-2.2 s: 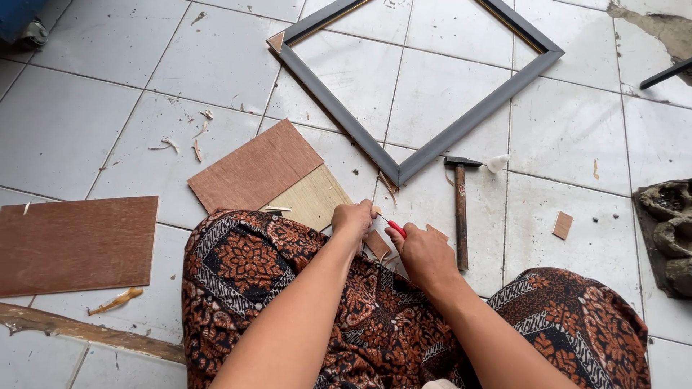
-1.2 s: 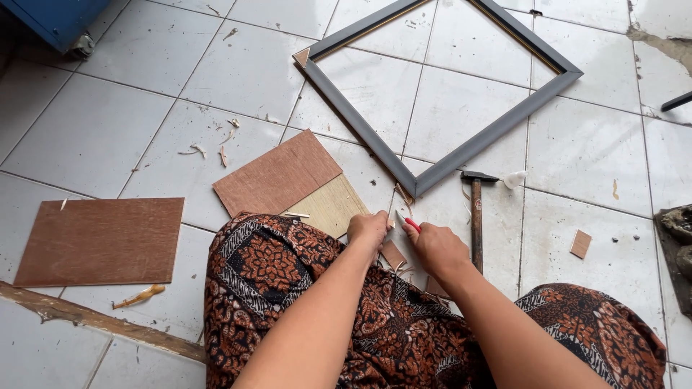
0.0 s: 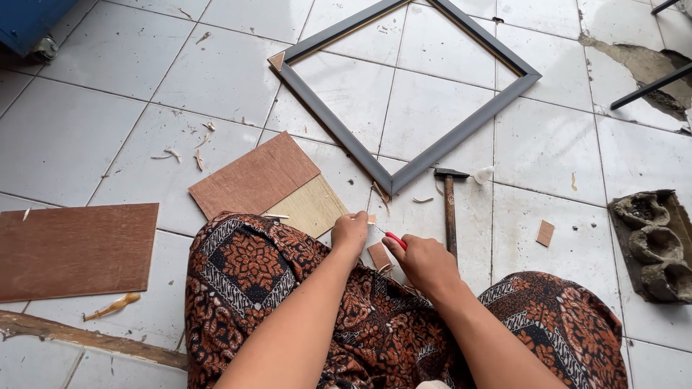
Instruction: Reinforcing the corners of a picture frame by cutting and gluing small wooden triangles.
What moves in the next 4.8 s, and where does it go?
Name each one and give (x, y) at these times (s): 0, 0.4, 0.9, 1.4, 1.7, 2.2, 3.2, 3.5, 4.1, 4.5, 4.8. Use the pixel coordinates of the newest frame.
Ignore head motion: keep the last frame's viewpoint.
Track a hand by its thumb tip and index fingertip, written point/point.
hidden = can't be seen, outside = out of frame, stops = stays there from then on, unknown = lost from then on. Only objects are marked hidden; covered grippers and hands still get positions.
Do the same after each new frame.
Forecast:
red utility knife: (397, 241) (396, 239) (392, 230) (407, 268) stops
small white glue bottle: (483, 175) (483, 175) (483, 175) (483, 175) (483, 175) (488, 168) (444, 168) (420, 182) (406, 183) (405, 183) (410, 187)
small plywood triangle: (371, 219) (372, 219) (374, 222) (389, 191) (399, 180) (395, 190) (400, 186) (396, 187) (378, 168) stops
left hand: (366, 218)/(364, 221) (368, 216)/(371, 222) (371, 219)/(375, 226) (384, 202)/(384, 204) (388, 183)/(391, 180) (393, 187)/(395, 181) (397, 189)/(389, 183) (399, 194)/(392, 181) (383, 177)/(374, 164) stops
right hand: (389, 238)/(404, 257) (386, 238)/(405, 252) (386, 228)/(402, 245) (430, 218)/(435, 217) (479, 209)/(492, 208) (478, 172)/(483, 174) (430, 176)/(432, 178) (410, 190)/(414, 193) (398, 191)/(406, 196) (398, 192)/(403, 204) (402, 195)/(407, 209)

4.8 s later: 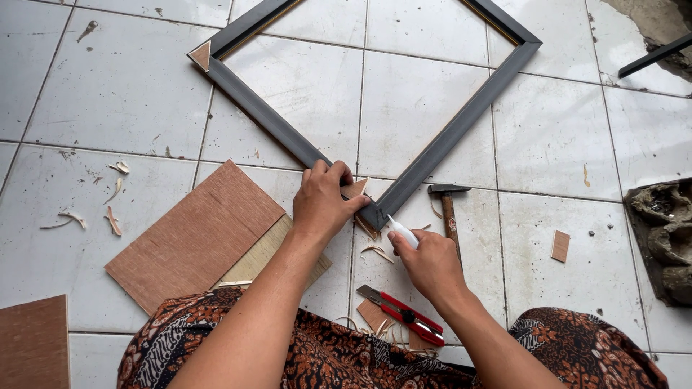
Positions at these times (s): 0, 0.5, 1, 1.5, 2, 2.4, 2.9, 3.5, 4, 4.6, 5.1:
small white glue bottle: (405, 234) (401, 232) (397, 230) (386, 235) (385, 234) (400, 231) (492, 218) stops
small plywood triangle: (355, 190) (355, 188) (342, 176) (345, 176) (345, 175) (365, 174) (393, 209) (386, 217) (382, 217) stops
left hand: (362, 202)/(348, 186) (363, 201)/(347, 185) (351, 182)/(340, 175) (352, 178)/(343, 174) (350, 178)/(343, 172) (360, 177)/(357, 172) (374, 209)/(385, 203) (368, 211)/(380, 207) (363, 204)/(366, 196) (359, 213)/(362, 211) (361, 212)/(362, 211)
right hand: (392, 234)/(399, 245) (390, 232)/(396, 248) (385, 228)/(393, 244) (374, 235)/(385, 246) (374, 235)/(385, 242) (390, 229)/(394, 244) (478, 220)/(495, 209) (380, 234)/(403, 201) (376, 234)/(399, 205) (385, 232)/(392, 214) (385, 237)/(383, 217)

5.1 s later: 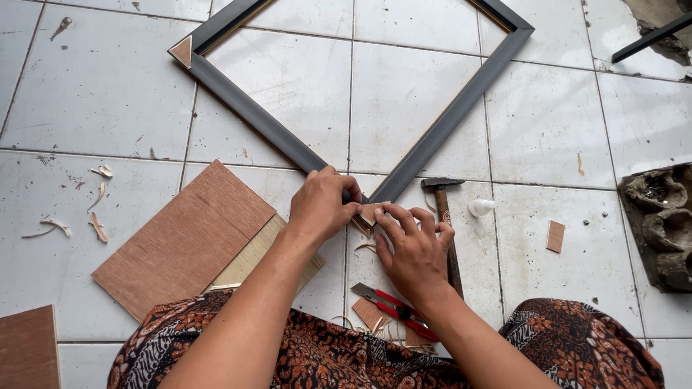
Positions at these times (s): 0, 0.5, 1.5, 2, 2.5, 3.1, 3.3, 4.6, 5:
dark gray picture frame: (358, 52) (358, 52) (384, 40) (467, 75) (368, 76) (347, 57) stops
red utility knife: (397, 309) (397, 309) (397, 309) (397, 309) (397, 309) (397, 309) (397, 309) (397, 291) (389, 281)
small plywood triangle: (370, 212) (371, 213) (392, 202) (330, 150) (173, 18) (146, 8) (98, 9) stops
small plywood triangle: (436, 287) (436, 287) (436, 287) (436, 287) (436, 287) (436, 287) (427, 284) (348, 257) (352, 261)
left hand: (353, 209)/(354, 207) (359, 196)/(348, 195) (389, 190)/(383, 206) (266, 116)/(333, 143) (292, 112)/(294, 103) (331, 184)/(310, 162) (343, 212)/(332, 194) (348, 298)/(348, 284) (354, 285)/(352, 305)
right hand: (378, 233)/(376, 213) (400, 212)/(400, 207) (424, 163)/(409, 179) (498, 147)/(498, 154) (467, 192)/(439, 205) (387, 249)/(392, 245) (400, 332)/(404, 295) (378, 313)/(373, 292) (366, 306)/(370, 278)

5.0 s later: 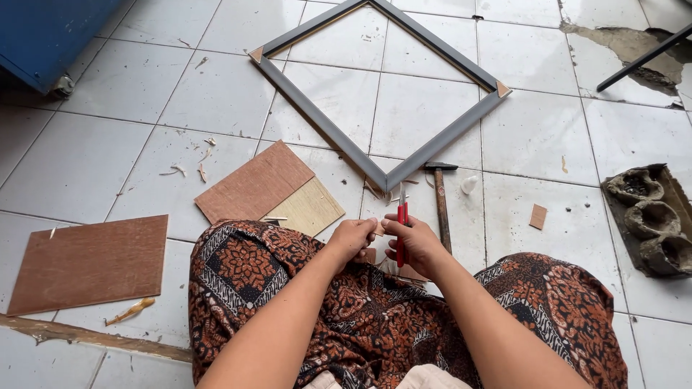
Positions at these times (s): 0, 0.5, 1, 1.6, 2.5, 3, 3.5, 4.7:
red utility knife: (401, 225) (394, 239) (391, 241) (389, 231) (412, 211) (397, 215) (392, 236) (390, 235)
small plywood triangle: (379, 228) (366, 221) (368, 222) (368, 223) (381, 227) (372, 218) stops
left hand: (376, 224)/(374, 240) (354, 220)/(362, 230) (357, 222)/(363, 230) (356, 223)/(362, 230) (386, 237)/(378, 223) (371, 217)/(375, 226) (357, 216)/(367, 224) (359, 214)/(367, 223)
right hand: (379, 222)/(387, 218) (392, 246)/(399, 244) (390, 246)/(400, 248) (390, 235)/(398, 239) (387, 211)/(395, 219) (379, 223)/(384, 225) (384, 231)/(394, 255) (382, 233)/(396, 252)

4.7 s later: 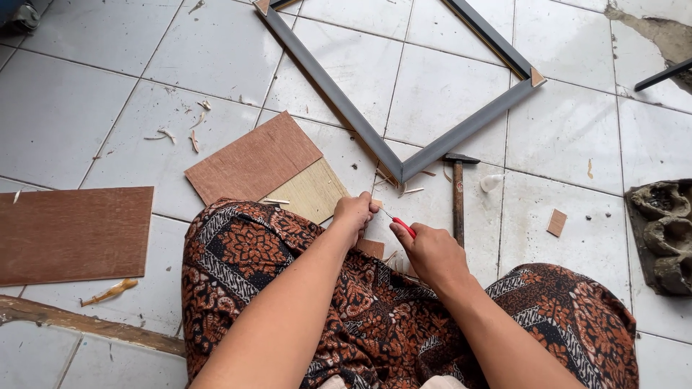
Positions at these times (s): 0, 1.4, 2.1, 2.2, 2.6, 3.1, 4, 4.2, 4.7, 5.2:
red utility knife: (403, 227) (399, 228) (399, 225) (399, 223) (396, 224) (406, 257) stops
small white glue bottle: (491, 183) (491, 183) (491, 183) (491, 183) (491, 183) (491, 183) (468, 155) (453, 159) (443, 162) (418, 176)
small plywood triangle: (375, 204) (374, 208) (375, 208) (375, 209) (376, 211) (404, 190) (403, 170) (404, 169) (402, 171) (385, 154)
left hand: (368, 200)/(376, 209) (367, 202)/(374, 215) (368, 202)/(375, 214) (368, 203)/(375, 216) (370, 204)/(376, 216) (401, 208)/(395, 205) (402, 173)/(401, 164) (395, 171)/(399, 165) (396, 174)/(397, 166) (385, 165)/(381, 152)
right hand: (396, 226)/(407, 246) (390, 223)/(402, 251) (394, 219)/(406, 248) (395, 218)/(404, 252) (389, 220)/(402, 247) (440, 213)/(449, 211) (463, 155)/(465, 155) (444, 164)/(446, 162) (434, 165)/(434, 164) (408, 179)/(415, 184)

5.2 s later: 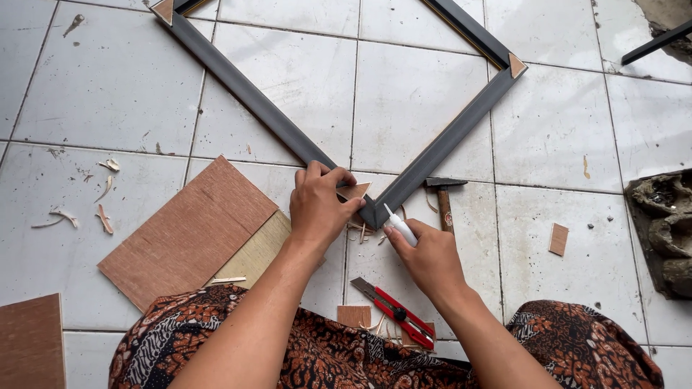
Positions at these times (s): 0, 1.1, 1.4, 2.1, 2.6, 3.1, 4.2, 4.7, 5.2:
small white glue bottle: (402, 228) (395, 238) (398, 236) (394, 237) (385, 236) (380, 233) (497, 216) stops
small plywood triangle: (355, 191) (352, 193) (352, 192) (351, 193) (349, 189) (347, 188) (391, 207) (390, 214) (387, 217)
left hand: (357, 204)/(350, 189) (355, 203)/(347, 188) (354, 203)/(347, 188) (354, 203)/(346, 188) (355, 200)/(345, 185) (353, 199)/(343, 184) (379, 209)/(382, 194) (376, 211)/(382, 204) (374, 213)/(382, 206)
right hand: (389, 230)/(397, 229) (383, 238)/(390, 246) (386, 236)/(394, 250) (382, 239)/(392, 250) (375, 236)/(388, 247) (371, 232)/(384, 242) (482, 221)/(513, 211) (380, 229)/(409, 197) (379, 232)/(402, 198)

